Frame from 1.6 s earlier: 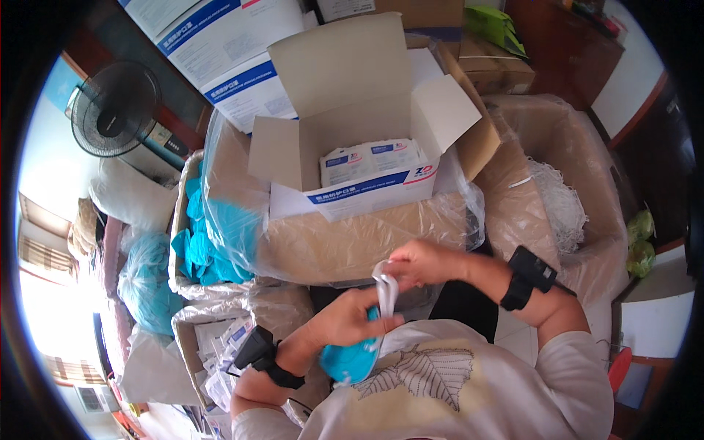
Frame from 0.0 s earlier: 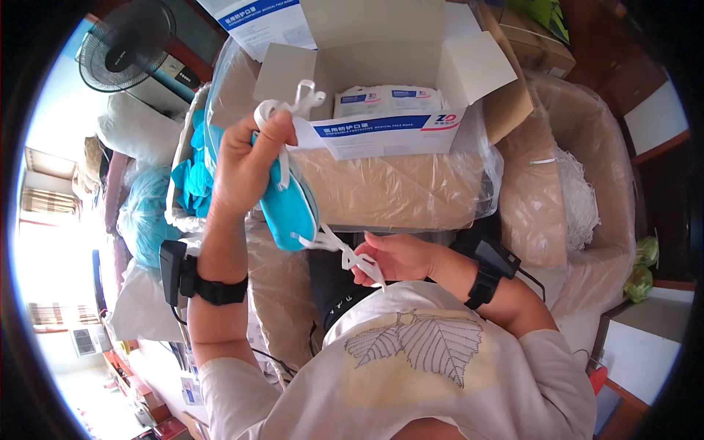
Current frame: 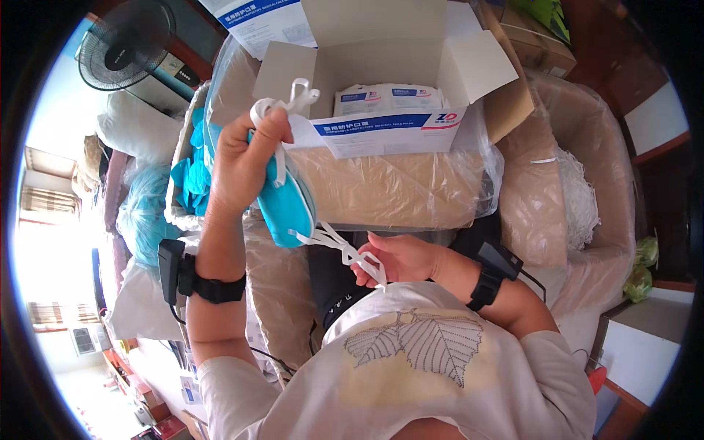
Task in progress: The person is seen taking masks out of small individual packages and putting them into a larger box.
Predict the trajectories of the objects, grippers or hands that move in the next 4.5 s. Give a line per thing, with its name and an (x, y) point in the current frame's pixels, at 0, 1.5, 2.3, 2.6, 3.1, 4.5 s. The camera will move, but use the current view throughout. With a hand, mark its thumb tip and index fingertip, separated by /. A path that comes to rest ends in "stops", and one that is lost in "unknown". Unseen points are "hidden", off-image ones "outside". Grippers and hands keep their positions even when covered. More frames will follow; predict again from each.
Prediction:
teal folded face mask: (285, 203) (305, 269) (313, 242) (335, 232) (356, 264) (328, 258)
bunch of white elastic straps: (350, 253) (397, 315) (341, 242) (367, 205) (371, 236) (343, 221)
left hand: (279, 113)/(287, 140) (363, 324)/(340, 314) (290, 175)/(314, 190) (301, 172)/(322, 186) (365, 212)/(359, 224) (328, 223)/(332, 215)
right hand: (369, 235)/(354, 264) (450, 316)/(459, 328) (367, 252)/(367, 240) (345, 239)/(344, 226) (375, 241)/(382, 248) (340, 228)/(357, 229)

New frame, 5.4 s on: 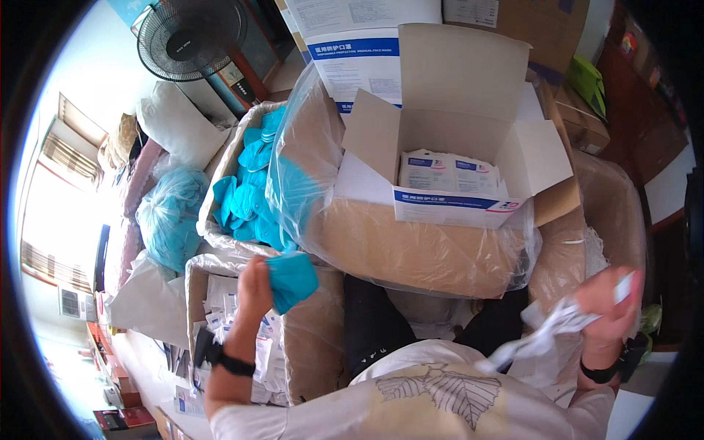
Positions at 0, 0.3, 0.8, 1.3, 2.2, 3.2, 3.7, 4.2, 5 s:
teal folded face mask: (290, 280) (223, 192) hidden hidden hidden hidden hidden hidden hidden
bunch of white elastic straps: (556, 322) (576, 248) hidden hidden hidden hidden hidden hidden hidden
white printed mask packets: (475, 177) (475, 177) (475, 177) (478, 203) (496, 158) (441, 304) (416, 332) (425, 291) (411, 283)
left hand: (278, 269)/(282, 267) (202, 200)/(209, 199) (249, 166)/(240, 158) (436, 212)/(443, 194) (441, 198)/(445, 193) (449, 286)/(446, 271) (449, 295)/(443, 297) (403, 215)/(407, 222) (396, 233)/(396, 235)
right hand: (616, 281)/(588, 314) (630, 214)/(618, 236) (593, 159)/(594, 163) (467, 184)/(471, 172) (499, 140)/(495, 129) (476, 282)/(475, 273) (457, 312)/(473, 302) (462, 339)/(482, 332) (429, 300)/(452, 289)

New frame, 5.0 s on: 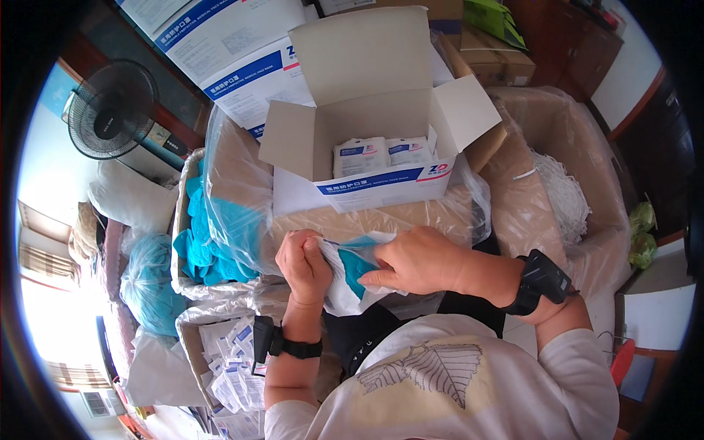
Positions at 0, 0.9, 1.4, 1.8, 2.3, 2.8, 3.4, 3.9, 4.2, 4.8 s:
white printed mask packets: (354, 275) (336, 289) (319, 305) (312, 324) (243, 359) stops
teal folded face mask: (357, 267) (394, 275) (375, 300) (358, 327) (492, 247) (441, 293) (433, 273) (408, 275) (403, 278) (403, 301)
teal folded face mask: hidden (334, 263) (301, 272) (276, 283) (415, 147) (341, 249) (397, 282) (396, 276) (398, 272) (400, 303)
bunch of white elastic straps: hidden hidden hidden (306, 273) (473, 251) (412, 294) (449, 239) (420, 252) (429, 247) (410, 263)
left hand: (316, 234)/(317, 236) (283, 252)/(287, 254) (275, 271)/(279, 271) (241, 298)/(252, 298) (202, 349)/(194, 350) (340, 260)/(348, 249) (407, 294)/(409, 282) (421, 288)/(411, 271) (399, 279)/(402, 269) (400, 240)/(402, 238)
right hand: (372, 286)/(395, 267) (356, 253)/(358, 242) (324, 278)/(319, 266) (308, 266)/(305, 266) (453, 182)/(437, 174) (440, 245)/(427, 258) (458, 257)/(443, 260) (433, 263)/(426, 267) (441, 255)/(442, 234) (400, 273)/(405, 270)

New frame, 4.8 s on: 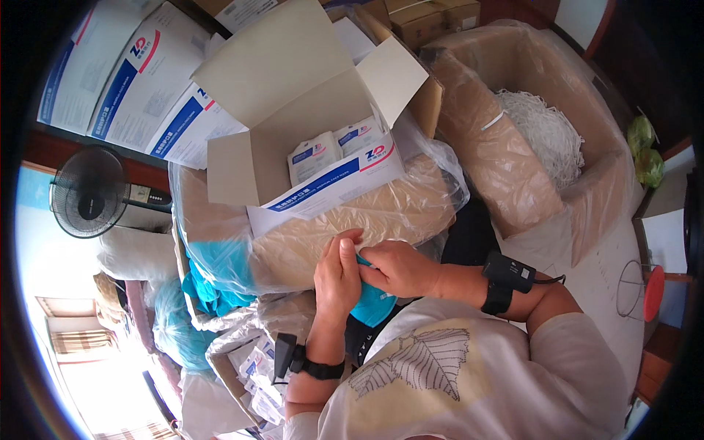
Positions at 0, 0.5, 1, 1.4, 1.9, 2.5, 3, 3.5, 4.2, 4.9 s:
teal folded face mask: (372, 299) (299, 319) (350, 338) (298, 343) (264, 310) (236, 307) (354, 356) (346, 376) (330, 328) (318, 295)
teal folded face mask: (368, 302) (296, 322) (347, 342) (296, 345) (271, 306) (241, 303) (350, 359) (344, 377) (336, 327) (322, 290)
bunch of white elastic straps: (374, 258) (359, 276) (371, 284) (306, 322) (284, 304) (304, 329) (369, 296) (385, 329) (321, 281) (332, 265)
left hand: (349, 242)/(357, 236) (298, 268)/(302, 273) (380, 300)/(377, 291) (291, 301)/(290, 307) (209, 247)/(237, 264) (197, 261)/(214, 268) (383, 319)/(384, 310) (394, 345)/(393, 354) (298, 277)/(324, 272) (259, 273)/(284, 264)
right hand: (361, 273)/(370, 266) (414, 254)/(421, 264) (381, 293)/(392, 301) (457, 274)/(468, 282) (327, 270)/(327, 291) (366, 344)/(375, 356) (381, 322)/(391, 319) (413, 340)/(430, 333) (420, 267)/(422, 271) (345, 326)/(342, 315)

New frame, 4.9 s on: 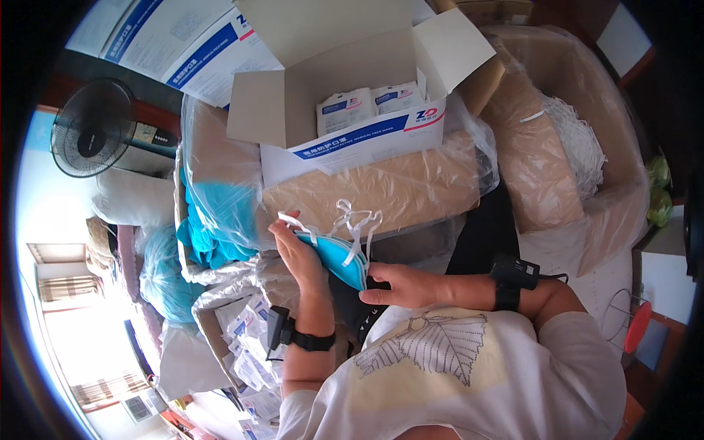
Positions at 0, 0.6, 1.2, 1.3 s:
teal folded face mask: (336, 258) (385, 261) (371, 284) (375, 287)
teal folded face mask: (340, 253) (385, 265) (375, 280) (378, 283)
bunch of white elastic straps: (354, 228) (396, 204) (401, 249) (405, 255)
left hand: (271, 225)/(299, 220) (354, 232)/(347, 219) (356, 260)/(352, 260) (356, 260)/(352, 259)
right hand: (364, 296)/(357, 283) (380, 217)/(371, 232) (410, 257)/(438, 288) (411, 261)/(436, 291)

